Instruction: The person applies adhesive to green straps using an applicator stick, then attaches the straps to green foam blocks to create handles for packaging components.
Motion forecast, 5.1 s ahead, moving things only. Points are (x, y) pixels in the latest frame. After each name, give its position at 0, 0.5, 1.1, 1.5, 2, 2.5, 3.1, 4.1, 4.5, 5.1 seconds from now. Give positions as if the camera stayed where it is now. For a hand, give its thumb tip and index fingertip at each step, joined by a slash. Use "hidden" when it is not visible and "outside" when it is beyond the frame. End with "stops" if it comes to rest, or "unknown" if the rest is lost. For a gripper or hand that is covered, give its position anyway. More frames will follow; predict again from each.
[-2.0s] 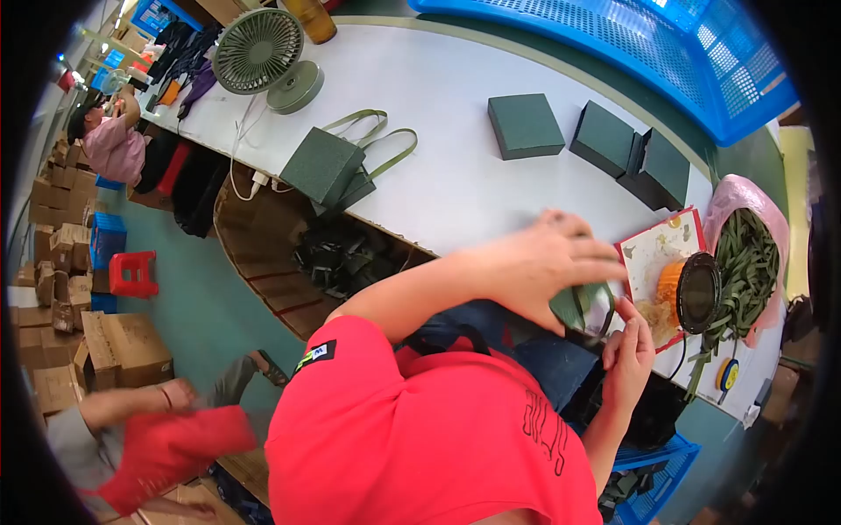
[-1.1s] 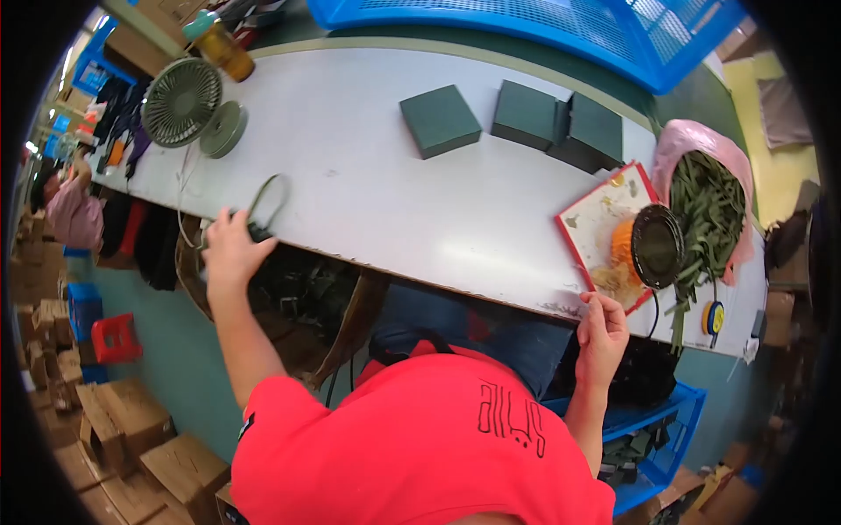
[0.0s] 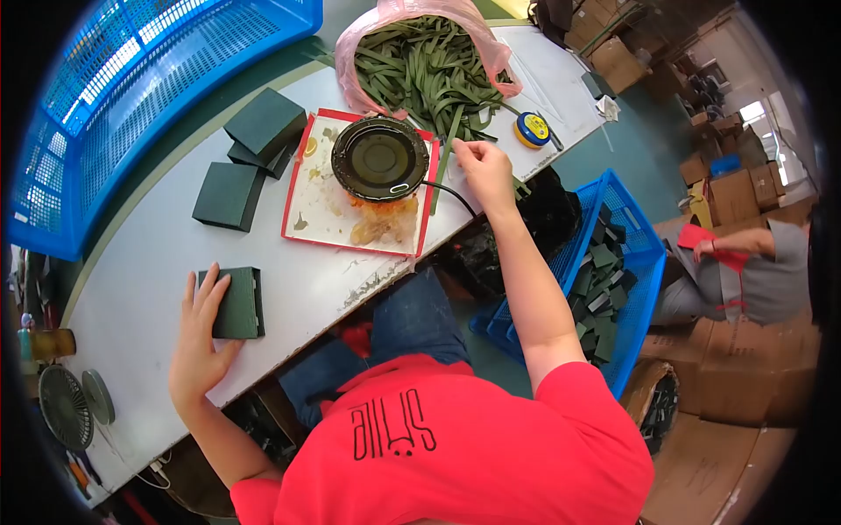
dark green box: (235, 303) (258, 295) (378, 360) (386, 368) (290, 302) (283, 301) (284, 300) (301, 319) (315, 326) (306, 315)
green strap: (455, 129) (479, 179) (412, 284) (386, 283) (417, 214) (404, 207) (406, 235) (338, 346) (345, 334) (355, 317)
left hand: (239, 345)/(225, 278) (278, 331)/(235, 265) (325, 389)/(404, 303) (365, 433)/(406, 313) (305, 332)/(268, 263) (298, 332)/(263, 267) (304, 331)/(265, 266) (321, 355)/(287, 268) (323, 355)/(303, 280) (329, 347)/(288, 268)
right hand: (454, 144)/(460, 151) (489, 145)/(486, 146) (412, 329)/(413, 326) (408, 269)/(389, 268) (420, 208)/(414, 213) (404, 197)/(402, 210) (409, 215)/(410, 228) (333, 340)/(349, 344) (338, 340)/(356, 345) (346, 318)/(335, 331)

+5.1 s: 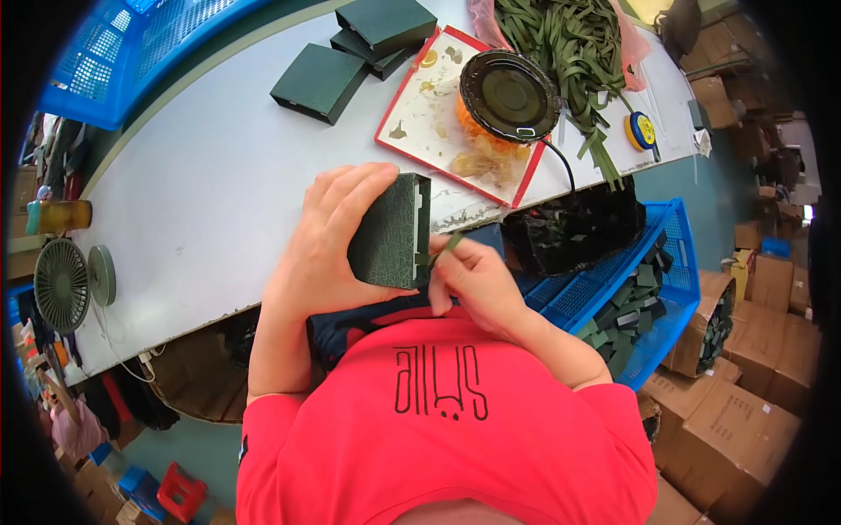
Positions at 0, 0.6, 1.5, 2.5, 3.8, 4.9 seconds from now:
dark green box: (390, 232) (347, 233) (393, 237) (398, 256) (393, 251) (342, 201)
green strap: (440, 251) (469, 223) (474, 223) (459, 300) (452, 288) (426, 192)
left hand: (403, 276)/(396, 171) (364, 283)/(339, 182) (403, 285)/(398, 187) (403, 301)/(412, 194) (397, 291)/(405, 193) (359, 238)/(349, 160)
right hand: (433, 249)/(411, 259) (554, 192)/(536, 176) (537, 141)/(534, 154) (440, 231)/(449, 244) (434, 215)/(431, 232) (524, 208)/(522, 194)

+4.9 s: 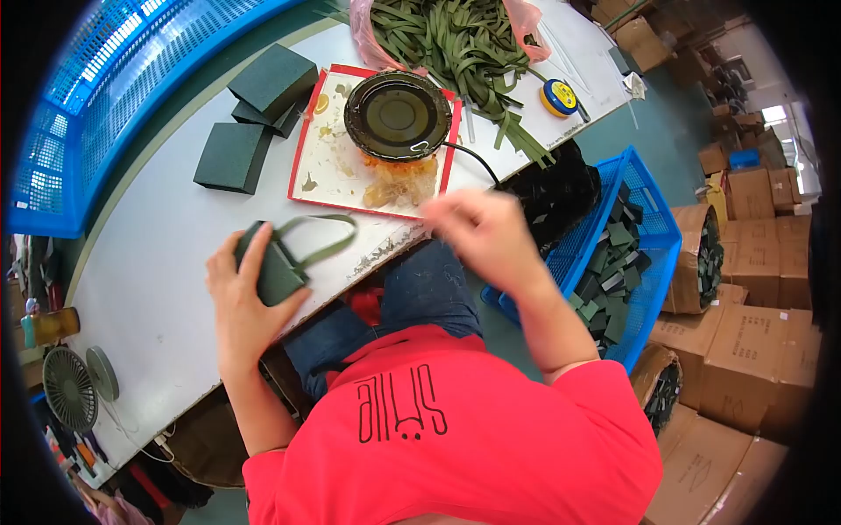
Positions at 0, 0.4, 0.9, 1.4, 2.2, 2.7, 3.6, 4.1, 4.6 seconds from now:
dark green box: (272, 265) (252, 275) (220, 268) (262, 271) (263, 274) (288, 281) (313, 303) (288, 279) (307, 290)
green strap: (344, 234) (236, 219) (202, 224) (266, 275) (267, 276) (287, 285) (315, 305) (286, 285) (311, 295)
green strap: hidden (500, 133) (510, 107) (444, 150) (432, 169) (402, 241) (354, 318) (330, 288) (345, 279)
left hand: (299, 292)/(266, 228) (219, 270)/(215, 263) (250, 294)/(234, 299) (286, 304)/(264, 245) (286, 305)/(264, 246) (320, 320)/(278, 227) (328, 333)/(314, 252) (316, 314)/(271, 228) (332, 321)/(302, 239)
right hand: (432, 223)/(430, 209) (506, 141)/(501, 132) (507, 122)/(503, 121) (451, 155)/(447, 165) (436, 148)/(444, 162) (351, 289)/(363, 293) (338, 312)/(361, 318) (360, 291)/(351, 279) (337, 295)/(346, 298)

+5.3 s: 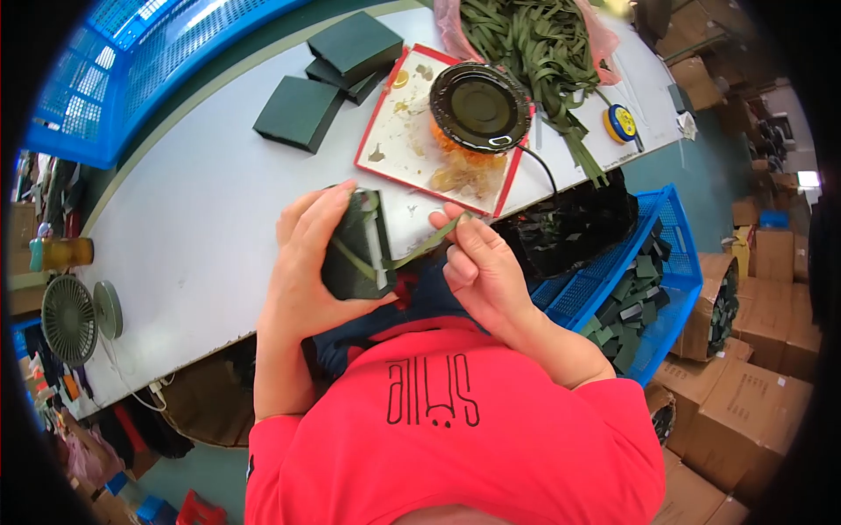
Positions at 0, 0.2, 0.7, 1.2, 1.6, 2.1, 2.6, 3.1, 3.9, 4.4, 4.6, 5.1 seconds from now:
dark green box: (357, 245) (341, 250) (338, 247) (357, 247) (354, 246) (363, 271) (374, 281) (367, 271) (384, 264) (381, 277) (275, 246) (204, 284)
green strap: (351, 257) (333, 257) (333, 256) (353, 255) (348, 256) (354, 277) (372, 290) (361, 274) (381, 267) (384, 293) (278, 249) (219, 208)
green strap: (426, 245) (441, 240) (434, 240) (450, 236) (450, 240) (420, 307) (403, 304) (423, 295) (462, 271) (489, 309) (339, 197) (244, 223)
left hand: (380, 289)/(346, 186) (366, 291)/(329, 198) (361, 291)/(322, 196) (373, 291)/(347, 192) (372, 292)/(341, 193) (387, 319)/(370, 206) (384, 323)/(392, 226) (384, 315)/(380, 213) (402, 317)/(384, 194) (406, 314)/(370, 214) (299, 264)/(248, 206) (300, 177)/(253, 131)
right hand: (467, 220)/(444, 211) (515, 201)/(498, 188) (525, 173)/(506, 171) (501, 151)/(488, 166) (505, 157)/(494, 172) (407, 239)/(412, 257) (406, 255)/(422, 267) (415, 229)/(407, 244) (476, 214)/(472, 209) (484, 221)/(474, 220) (552, 225)/(554, 234) (598, 162)/(595, 173)

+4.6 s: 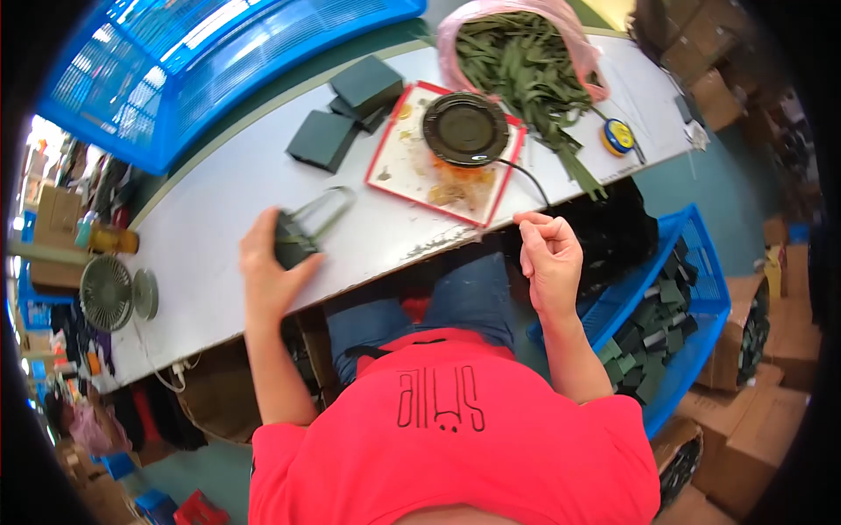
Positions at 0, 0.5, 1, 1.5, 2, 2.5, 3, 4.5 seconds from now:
dark green box: (294, 241) (234, 271) stops
dark green box: (322, 140) (322, 140) (303, 149) (331, 205) (326, 209) (350, 215) (353, 220) (361, 245)
green strap: (294, 240) (253, 204) stops
green strap: (339, 199) (266, 210) stops
green strap: hidden hidden (550, 139) (542, 148) (547, 145) (494, 213) (485, 234) (385, 278)
left hand: (313, 260)/(275, 209) (319, 190)/(283, 152) (309, 169)/(261, 143) (342, 233)/(331, 166) (338, 239)/(305, 174) (362, 249)/(333, 173) (359, 255)/(344, 185) (368, 284)/(366, 193)
right hand: (527, 225)/(531, 234) (584, 171)/(585, 183) (556, 152)/(556, 141) (547, 154)/(548, 144) (551, 150)/(553, 145) (513, 218)/(507, 204) (491, 169)/(485, 180) (381, 267)/(393, 278)

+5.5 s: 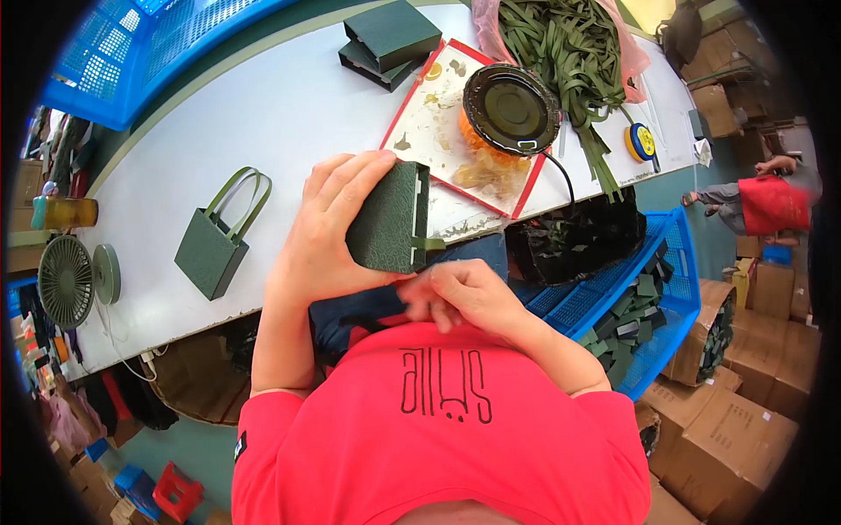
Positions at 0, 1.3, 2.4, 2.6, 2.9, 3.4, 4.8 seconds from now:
dark green box: (389, 219) (381, 224) (397, 251) (397, 253) (406, 263) (404, 256) (337, 188)
green strap: (430, 245) (476, 231) (455, 301) (456, 303) (441, 289) (446, 278) hidden
left hand: (400, 258)/(393, 157) (390, 271)/(385, 170) (401, 304)/(410, 185) (401, 304)/(412, 187) (399, 297)/(426, 205) (401, 291)/(422, 196) (340, 236)/(332, 225)
right hand: (425, 271)/(415, 301) (544, 158)/(526, 167) (441, 230)/(444, 251) (440, 227)/(442, 251) (435, 235)/(442, 258) (441, 225)/(434, 243) (619, 96)/(622, 105)

